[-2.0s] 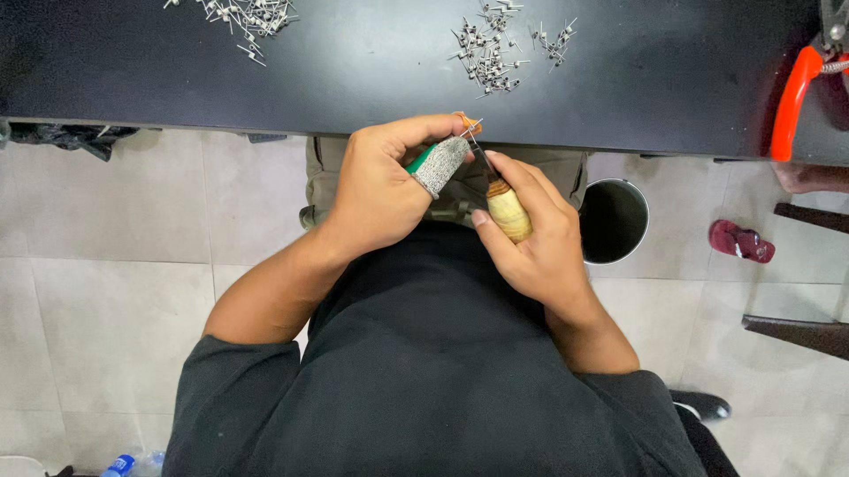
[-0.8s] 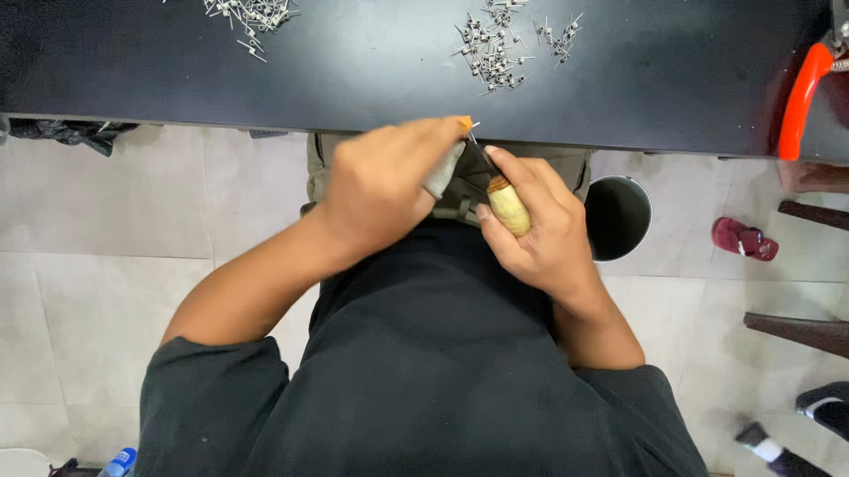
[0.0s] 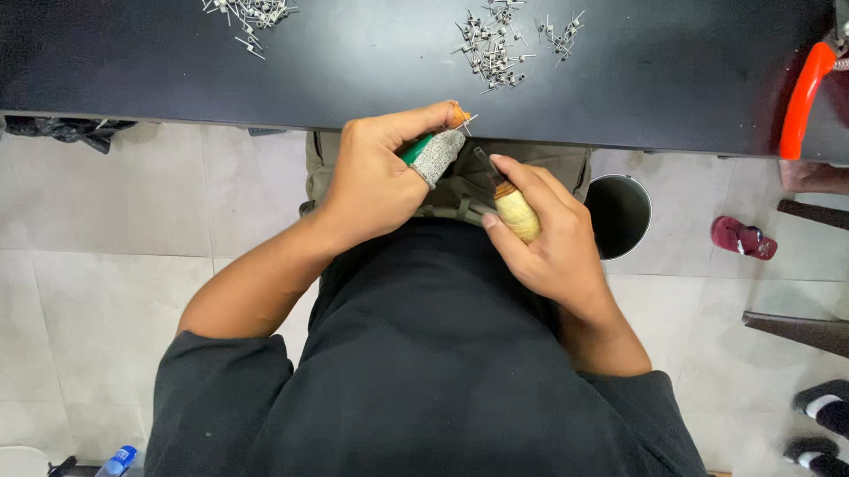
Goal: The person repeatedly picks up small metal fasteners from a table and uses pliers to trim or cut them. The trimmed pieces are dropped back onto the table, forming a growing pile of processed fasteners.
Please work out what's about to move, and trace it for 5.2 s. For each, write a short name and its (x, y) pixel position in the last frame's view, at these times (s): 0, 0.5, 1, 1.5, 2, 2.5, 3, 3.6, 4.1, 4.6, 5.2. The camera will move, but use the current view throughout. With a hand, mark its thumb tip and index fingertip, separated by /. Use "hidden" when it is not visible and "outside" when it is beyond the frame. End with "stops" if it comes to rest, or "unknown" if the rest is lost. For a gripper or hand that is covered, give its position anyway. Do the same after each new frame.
green-handled pin vise: (418, 150) (427, 161) (425, 168) (423, 175) (421, 182) (419, 159) (419, 164) (416, 167) hidden hidden hidden
small metal fastener: (467, 123) (476, 136) (473, 136) (470, 141) (468, 146) (469, 142) (469, 142) (469, 147) (470, 138) hidden hidden
left hand: (456, 142)/(466, 116) (461, 153)/(472, 133) (445, 149)/(466, 144) (461, 141)/(465, 144) (455, 140)/(464, 151) (458, 158)/(475, 141) (462, 158)/(474, 135) (459, 167)/(476, 150) (440, 155)/(468, 147) (448, 160)/(453, 151) (448, 164)/(451, 155)

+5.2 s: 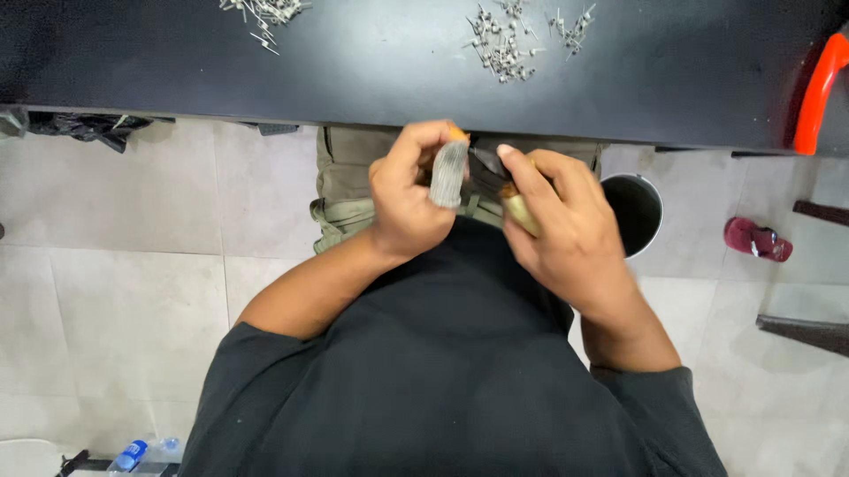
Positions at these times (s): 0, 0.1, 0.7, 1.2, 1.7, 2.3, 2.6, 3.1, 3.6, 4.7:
knife with yellow wrapped handle: (513, 201) (534, 207) (558, 257) (651, 153) outside (715, 34) (653, 157) (557, 180) (526, 199) (516, 202)
green-handled pin vise: hidden hidden (441, 268) (375, 155) (235, 18) (473, 176) (467, 167) (456, 151) (448, 157) (430, 158)
small metal fastener: hidden hidden hidden hidden hidden (628, 46) (562, 167) (509, 121) (497, 127) (481, 135)
left hand: (460, 156)/(462, 148) (451, 204)/(458, 202) (459, 274)/(446, 280) (397, 134)/(373, 97) outside (496, 170)/(521, 146) (514, 175)/(548, 168) (500, 139)/(511, 122) (487, 149)/(499, 122) (461, 152)/(479, 136)
right hand: (509, 200)/(501, 156) (540, 195)/(522, 173) (543, 233)/(509, 243) (604, 144)/(645, 90) (599, 6)/outside (617, 60)/(675, 3) (570, 170)/(615, 133) (527, 195)/(564, 120) (497, 204)/(516, 149) (489, 208)/(500, 156)

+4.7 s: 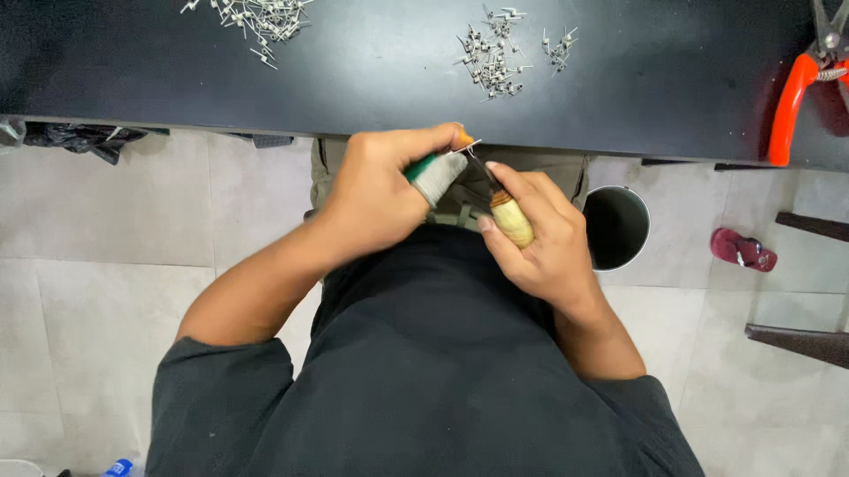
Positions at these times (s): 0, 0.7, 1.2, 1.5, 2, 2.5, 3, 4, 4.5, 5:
knife with yellow wrapped handle: (505, 209) (503, 210) (503, 207) (512, 205) (508, 208) (499, 212) (527, 235) (605, 139) (701, 32) (701, 32)
green-handled pin vise: (422, 167) (421, 170) (426, 171) (433, 170) (426, 182) hidden hidden hidden (433, 160) (460, 174)
red-handled cutting pliers: (825, 65) (825, 65) (825, 65) (825, 65) (825, 65) (825, 65) (825, 65) (825, 65) (821, 70) (529, 191)
small metal fastener: (471, 146) (473, 145) (473, 150) (469, 140) (462, 154) hidden hidden (448, 247) (461, 181) (475, 110)
left hand: (451, 162)/(468, 147) (463, 162)/(475, 146) (456, 164)/(470, 143) (445, 154)/(460, 141) (450, 171)/(454, 139) (456, 160)/(459, 147) (438, 244)/(443, 234) (436, 238)/(405, 248) (436, 109)/(443, 90) (452, 106)/(474, 110)
right hand: (480, 216)/(490, 166) (481, 216)/(489, 166) (478, 218)/(485, 167) (486, 217)/(494, 161) (484, 221)/(489, 170) (493, 211)/(490, 167) (525, 220)/(514, 214) (608, 109)/(597, 82) (785, 74)/outside (508, 227)/(546, 133)

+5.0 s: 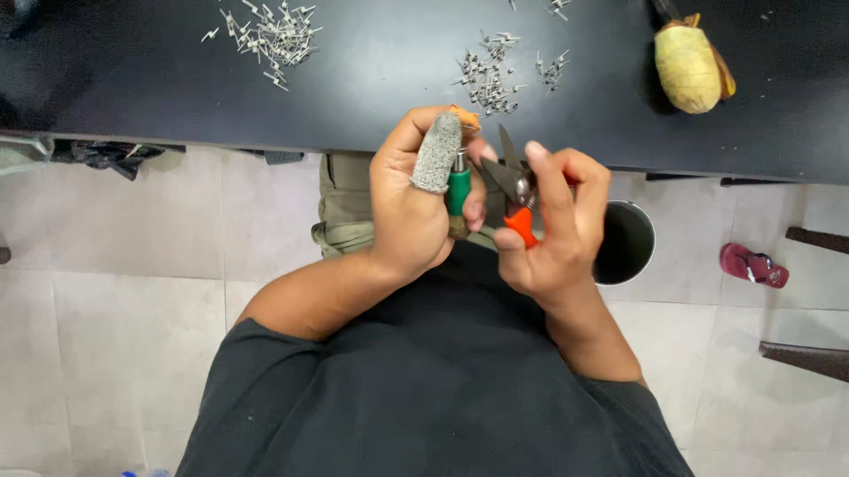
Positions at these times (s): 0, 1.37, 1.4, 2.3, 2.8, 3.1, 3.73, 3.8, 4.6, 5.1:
red-handled cutting pliers: (519, 201) (492, 192) (492, 192) (531, 184) (499, 203) (494, 201) (494, 199) (494, 200) (492, 200) (501, 195)
left hand: (449, 126)/(471, 129) (460, 141)/(467, 140) (460, 141)/(467, 141) (468, 129)/(483, 126) (475, 142)/(470, 143) (470, 141)/(467, 142) (470, 136)/(466, 143) (469, 135)/(468, 142) (468, 138)/(464, 143) (458, 127)/(460, 139)
right hand: (504, 237)/(539, 149) (490, 219)/(510, 146) (490, 220)/(510, 146) (532, 214)/(539, 141) (489, 232)/(509, 159) (488, 234)/(506, 160) (486, 230)/(506, 159) (485, 228)/(505, 160) (486, 228)/(506, 158) (500, 223)/(515, 156)

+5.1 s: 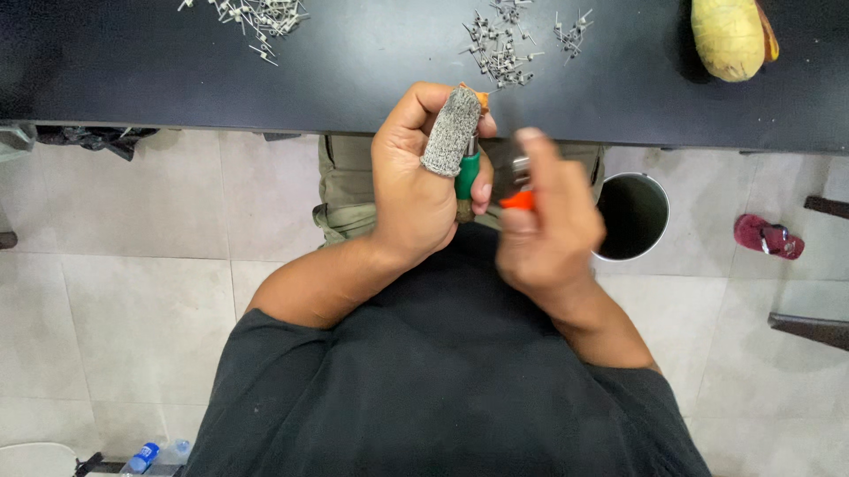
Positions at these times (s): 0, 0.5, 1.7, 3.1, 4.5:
knife with yellow wrapped handle: (727, 25) (727, 25) (616, 14) (539, 208) (520, 205)
green-handled pin vise: (467, 174) hidden (424, 137) (443, 158) hidden
red-handled cutting pliers: (516, 186) outside outside stops
left hand: (468, 108)/(470, 121) (276, 27)/(225, 19) (460, 128)/(477, 98) (492, 149)/(499, 121) (478, 149)/(496, 133)
right hand: (513, 214)/(531, 137) (832, 42)/(844, 53) (598, 31)/(592, 4) (499, 212)/(525, 151) (497, 204)/(509, 155)

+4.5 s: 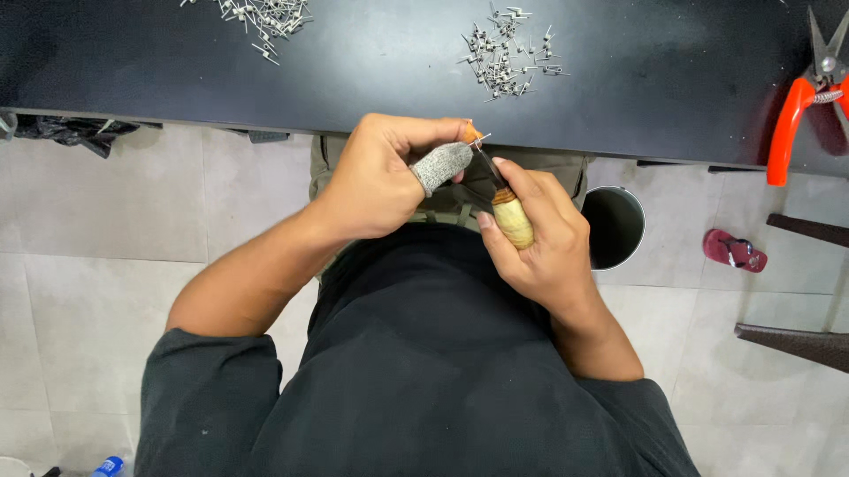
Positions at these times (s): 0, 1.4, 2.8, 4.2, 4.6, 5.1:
knife with yellow wrapped handle: (508, 209) (644, 135) (593, 167) (510, 201) (511, 204) (512, 209)
green-handled pin vise: hidden (375, 110) hidden (423, 156) (423, 157) (429, 151)
small metal fastener: (479, 140) (428, 84) hidden hidden hidden hidden
left hand: (468, 155)/(486, 140) (399, 102)/(423, 84) (492, 169)/(543, 161) (476, 148)/(497, 131) (464, 154)/(484, 135) (469, 148)/(481, 125)
right hand: (485, 209)/(497, 162) (571, 140)/(676, 45) (528, 169)/(563, 142) (489, 200)/(499, 151) (486, 205)/(498, 154) (486, 219)/(497, 164)

